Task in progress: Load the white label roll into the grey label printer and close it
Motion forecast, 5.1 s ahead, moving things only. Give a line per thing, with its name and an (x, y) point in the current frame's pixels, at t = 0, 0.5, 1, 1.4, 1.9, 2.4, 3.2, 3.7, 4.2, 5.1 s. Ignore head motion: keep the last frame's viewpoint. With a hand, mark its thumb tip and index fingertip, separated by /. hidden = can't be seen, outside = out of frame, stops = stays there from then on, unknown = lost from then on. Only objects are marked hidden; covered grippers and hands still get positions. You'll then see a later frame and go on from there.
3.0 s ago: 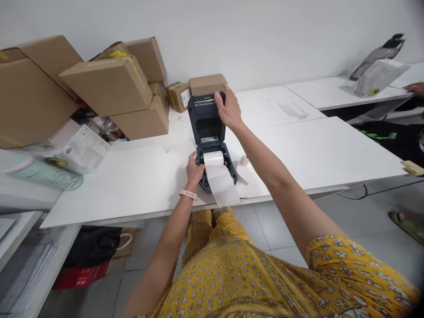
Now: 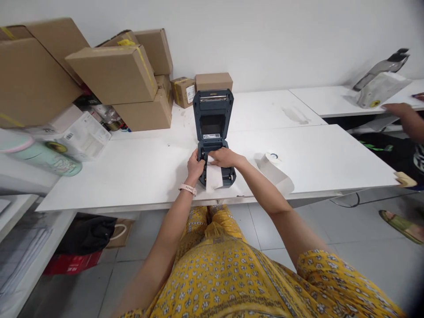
grey label printer: (213, 145) (213, 144) (213, 145) (213, 145) (212, 145) (213, 145) (214, 145) (215, 151) (215, 158) (216, 160)
small white paper roll: (213, 159) (212, 161) (212, 161) (212, 161) (213, 162) (213, 163) (221, 164) stops
left hand: (203, 161)/(200, 147) (208, 158)/(201, 148) (206, 161)/(202, 149) (205, 161)/(202, 150) (205, 162)/(202, 150) (206, 161)/(202, 151) (218, 177)/(201, 165) (217, 182)/(201, 165) (201, 171)/(202, 166) (227, 188)/(229, 197)

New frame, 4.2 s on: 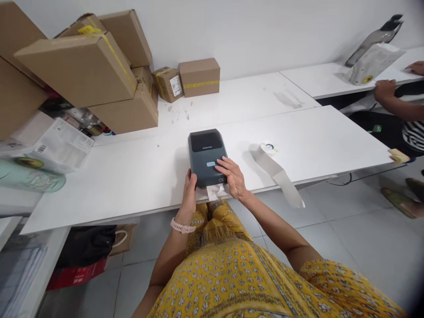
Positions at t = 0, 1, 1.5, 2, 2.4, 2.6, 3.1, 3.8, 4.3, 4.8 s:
grey label printer: (208, 157) (208, 161) (207, 158) (210, 158) (205, 143) stops
large white label roll: (268, 151) (268, 151) (268, 151) (268, 151) (268, 151) (268, 151) (268, 151) (268, 151) (268, 152) (237, 153)
small white paper roll: (212, 171) (212, 171) (212, 171) (212, 171) (212, 171) (212, 171) (210, 161) (241, 152) stops
left hand: (194, 174)/(195, 167) (223, 189)/(227, 198) (186, 190)/(192, 190) (184, 166)/(185, 155) (200, 158)/(191, 142) (199, 160)/(189, 143) (194, 162)/(188, 144) (194, 161)/(191, 145) stops
right hand: (229, 178)/(213, 168) (228, 172)/(212, 168) (208, 167)/(206, 170) (236, 159)/(228, 142) (207, 98)/(215, 73) (207, 108)/(205, 93) (207, 162)/(199, 158) (239, 155)/(236, 141) (267, 160)/(270, 143) unknown

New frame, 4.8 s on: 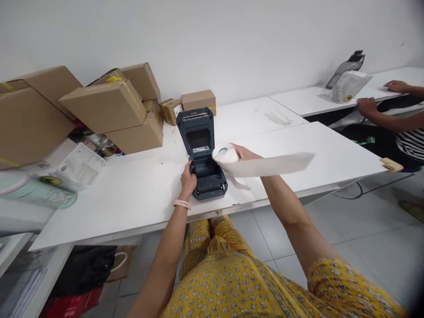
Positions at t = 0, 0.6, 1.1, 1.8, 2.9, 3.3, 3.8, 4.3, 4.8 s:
grey label printer: (203, 157) (202, 155) (202, 155) (202, 156) (202, 163) (206, 171) stops
large white label roll: (235, 167) (204, 169) stops
left hand: (194, 176)/(192, 161) (195, 176)/(192, 161) (194, 176)/(192, 161) (199, 174)/(192, 164) (207, 192)/(195, 181) (195, 185)/(190, 177) (203, 183)/(194, 174) (213, 208)/(213, 211) (212, 207)/(211, 209)

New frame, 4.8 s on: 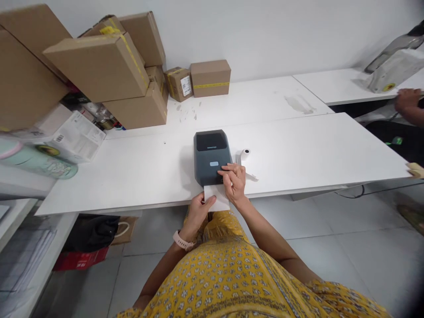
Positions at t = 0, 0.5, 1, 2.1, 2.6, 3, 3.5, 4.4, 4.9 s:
grey label printer: (213, 157) (211, 154) (211, 155) (210, 146) (209, 140) (210, 136) (210, 138) stops
large white label roll: (211, 154) (211, 154) (211, 154) (211, 154) (211, 154) (209, 154) (213, 150) (257, 152) (257, 152)
left hand: (215, 195)/(213, 196) (212, 177)/(206, 160) (211, 179)/(202, 161) (188, 145)/(182, 133) (200, 160)/(196, 148) (199, 160)/(197, 147) unknown
right hand: (226, 174)/(216, 172) (216, 169)/(212, 165) (220, 171)/(215, 166) (220, 122)/(225, 99) (219, 85)/(223, 69) (207, 155)/(199, 144) (219, 161)/(205, 143) (263, 152)/(261, 135) (242, 157)/(238, 154)

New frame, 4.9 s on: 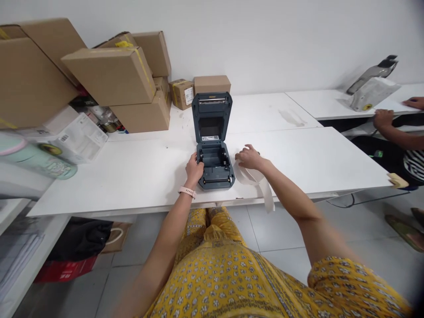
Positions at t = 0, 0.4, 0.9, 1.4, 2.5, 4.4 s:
grey label printer: (212, 147) (212, 147) (212, 146) (212, 146) (212, 146) (213, 162)
small white paper roll: (239, 159) (224, 159) (211, 161) (214, 164) (213, 169) hidden
right hand: (242, 162)/(238, 160) (221, 166)/(222, 162) (210, 169)/(206, 166) (210, 167)/(207, 166) (207, 178)/(206, 164) (225, 173)/(216, 164)

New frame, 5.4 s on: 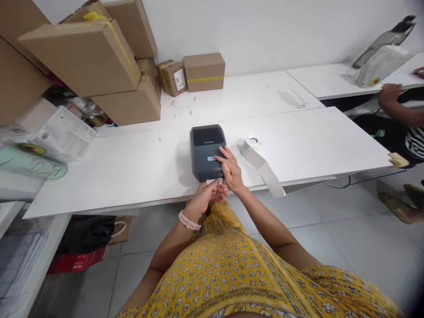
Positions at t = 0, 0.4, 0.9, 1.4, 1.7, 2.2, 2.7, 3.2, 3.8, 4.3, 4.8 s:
grey label printer: (208, 154) (208, 152) (207, 152) (210, 151) (207, 142) (206, 137) stops
small white paper roll: hidden hidden hidden hidden (208, 154) (208, 154) (207, 154) (210, 143) (233, 148) stops
left hand: (222, 177)/(225, 188) (220, 179)/(224, 190) (194, 178)/(198, 190) (186, 162)/(188, 149) (193, 144)/(185, 133) (199, 153)/(191, 137) (198, 154)/(190, 138) (195, 156)/(189, 138) stops
right hand: (224, 164)/(213, 158) (221, 164)/(211, 159) (215, 163)/(210, 161) (233, 156)/(230, 138) (224, 115)/(229, 91) (210, 87)/(218, 66) (211, 148)/(207, 149) (214, 151)/(205, 141) (231, 154)/(231, 143) (262, 150)/(261, 135) unknown

